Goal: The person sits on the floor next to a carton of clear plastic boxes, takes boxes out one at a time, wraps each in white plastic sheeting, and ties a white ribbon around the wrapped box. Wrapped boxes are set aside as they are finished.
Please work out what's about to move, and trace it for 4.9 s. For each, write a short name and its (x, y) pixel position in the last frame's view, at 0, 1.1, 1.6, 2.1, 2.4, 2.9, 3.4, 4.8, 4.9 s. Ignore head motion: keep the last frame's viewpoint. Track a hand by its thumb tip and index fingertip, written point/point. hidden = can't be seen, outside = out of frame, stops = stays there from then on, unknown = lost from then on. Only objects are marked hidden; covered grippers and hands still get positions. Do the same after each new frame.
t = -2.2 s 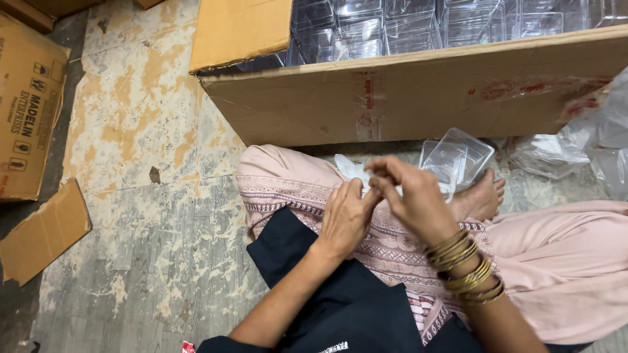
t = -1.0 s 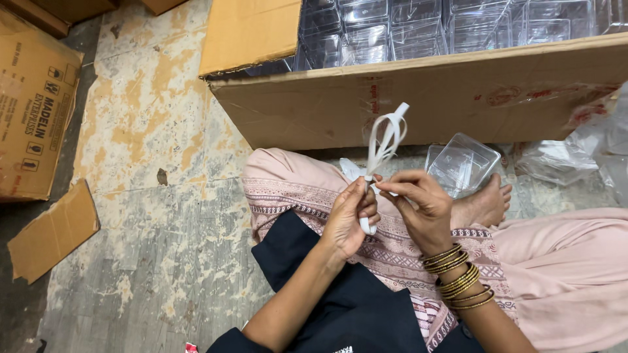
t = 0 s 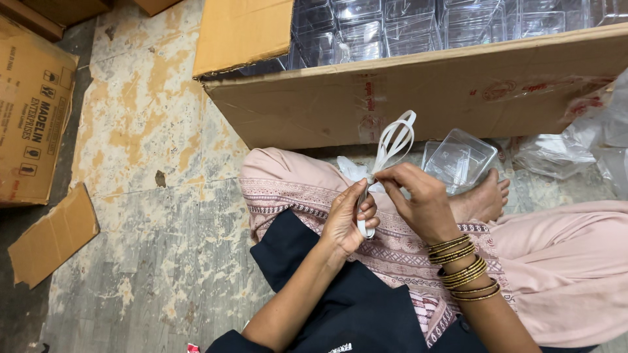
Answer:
white ribbon: (379, 169) (384, 173) (369, 179) (371, 179) (375, 181) (368, 179) (354, 174) (388, 175) (383, 178)
left hand: (361, 181)/(364, 191) (367, 194)/(373, 205) (358, 189)/(367, 203) (359, 188)/(367, 203) (359, 190)/(364, 206) (354, 187)/(363, 199) (345, 183)/(355, 190) (369, 194)/(372, 202) (371, 197)/(372, 201)
right hand: (384, 183)/(380, 174) (383, 195)/(378, 187) (377, 192)/(378, 178) (384, 188)/(384, 180) (398, 181)/(399, 164) (384, 195)/(381, 184) (391, 193)/(386, 186) (387, 213)/(387, 206) (379, 215)/(381, 207)

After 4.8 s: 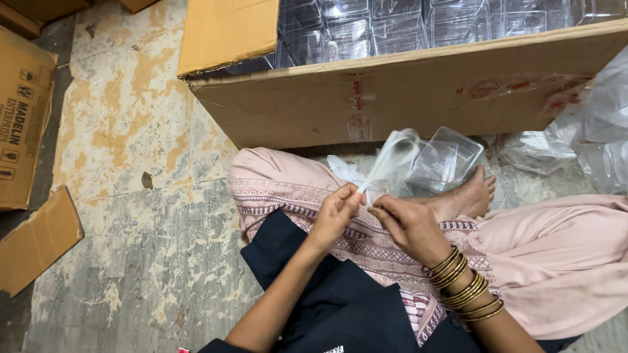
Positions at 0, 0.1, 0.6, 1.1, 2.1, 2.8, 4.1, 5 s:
white ribbon: (377, 175) (372, 178) (385, 217) (378, 179) (361, 169) (370, 174) (364, 198) (349, 194)
left hand: (359, 193)/(362, 202) (360, 196)/(362, 200) (362, 225)/(370, 219) (367, 197)/(377, 191) (359, 190)/(369, 175) (362, 192)/(367, 178) (365, 201)/(363, 193) (338, 199)/(338, 196)
right hand: (376, 213)/(377, 205) (369, 215)/(371, 207) (379, 200)/(390, 206) (375, 207)/(368, 205) (377, 192)/(377, 185) (377, 188)/(379, 177) (376, 196)/(374, 189) (357, 203)/(362, 195)

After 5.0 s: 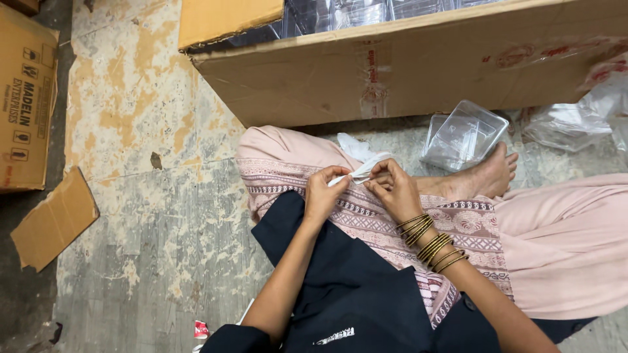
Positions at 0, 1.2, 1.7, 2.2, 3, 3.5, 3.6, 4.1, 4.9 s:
white ribbon: (361, 172) (353, 162) (351, 158) (352, 161) (356, 170) (355, 170) (355, 168) (357, 177) (346, 186)
left hand: (349, 178)/(349, 174) (343, 167)/(345, 164) (343, 166)/(344, 162) (347, 170)/(348, 163) (353, 174)/(352, 166) (353, 175)/(354, 167) (352, 175)/(354, 168) (352, 181)/(349, 180) (331, 176)/(328, 174)
right hand: (370, 181)/(375, 173) (355, 170)/(355, 170) (356, 165)/(352, 162) (360, 164)/(357, 161) (364, 168)/(362, 161) (362, 171)/(357, 163) (361, 171)/(357, 161) (358, 183)/(355, 173) (370, 184)/(366, 176)

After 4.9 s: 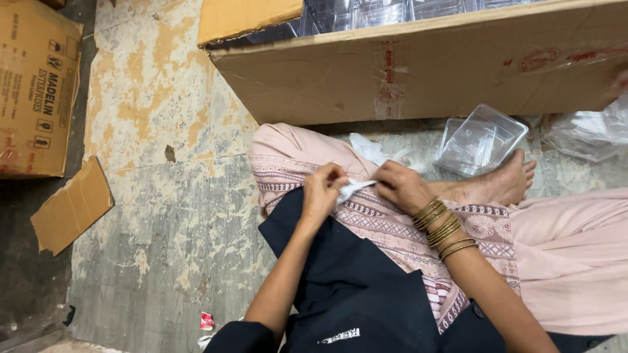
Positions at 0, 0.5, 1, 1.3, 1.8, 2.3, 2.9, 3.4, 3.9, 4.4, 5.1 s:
white ribbon: (355, 186) (350, 179) (371, 156) (329, 139) (315, 150) (348, 142) (309, 173) (388, 212) (381, 185) (367, 161) (365, 161)
left hand: (341, 175)/(338, 174) (323, 171)/(314, 157) (364, 173)/(367, 174) (332, 149)/(342, 157) (321, 152)/(327, 150) (359, 162)/(361, 160) (282, 138)/(292, 144) (373, 197)/(372, 200) (368, 200)/(370, 197) (359, 170)/(361, 168) (357, 161)/(373, 163)
right hand: (379, 185)/(376, 177) (381, 178)/(377, 172) (378, 172)/(376, 151) (357, 198)/(359, 176) (401, 193)/(397, 185) (361, 189)/(358, 166) (407, 198)/(404, 204) (399, 153)/(411, 146) (395, 190)/(398, 183) (374, 226)/(373, 223) (383, 169)/(376, 165)

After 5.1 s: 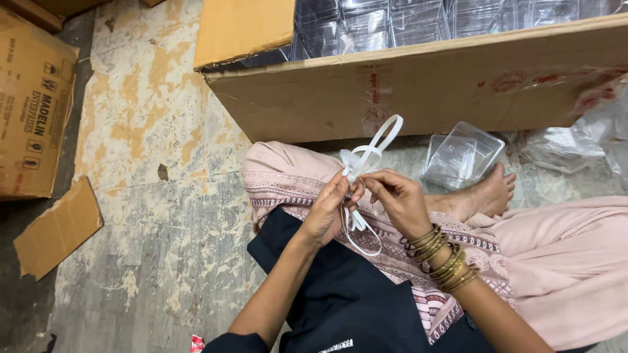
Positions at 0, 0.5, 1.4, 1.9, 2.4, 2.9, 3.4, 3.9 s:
white ribbon: (354, 176) (364, 197) (360, 194) (383, 206) (359, 162) (382, 192) (363, 184) (367, 196)
left hand: (346, 177)/(362, 179) (348, 183)/(357, 197) (353, 181)/(365, 184) (370, 195)/(374, 203) (354, 169)/(363, 170) (367, 192)/(373, 209) (351, 177)/(363, 189) (359, 186)/(363, 203)
right hand: (371, 184)/(365, 180) (371, 199)/(367, 197) (372, 199)/(367, 194) (349, 238)/(346, 228) (372, 214)/(364, 209) (402, 161)/(396, 158) (378, 189)/(376, 178) (378, 196)/(374, 193)

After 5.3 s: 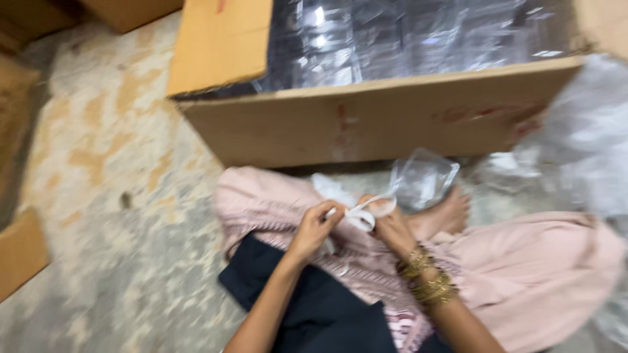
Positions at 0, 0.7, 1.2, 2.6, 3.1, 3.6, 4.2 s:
white ribbon: (355, 214) (334, 219) (165, 319) hidden hidden hidden hidden
crumpled white plastic sheet: (332, 188) (332, 188) (332, 188) (348, 197) (347, 174) (372, 225) (376, 215)
left hand: (342, 210)/(347, 212) (321, 212)/(329, 221) (162, 336)/(163, 331) (334, 202)/(344, 182) (338, 172)/(349, 155) (369, 192)/(380, 188) (370, 199)/(370, 190)
right hand: (366, 206)/(360, 220) (386, 199)/(384, 209) (382, 258)/(373, 244) (476, 183)/(483, 169) (401, 209)/(400, 197) (390, 205)/(377, 206) (396, 206)/(398, 188)

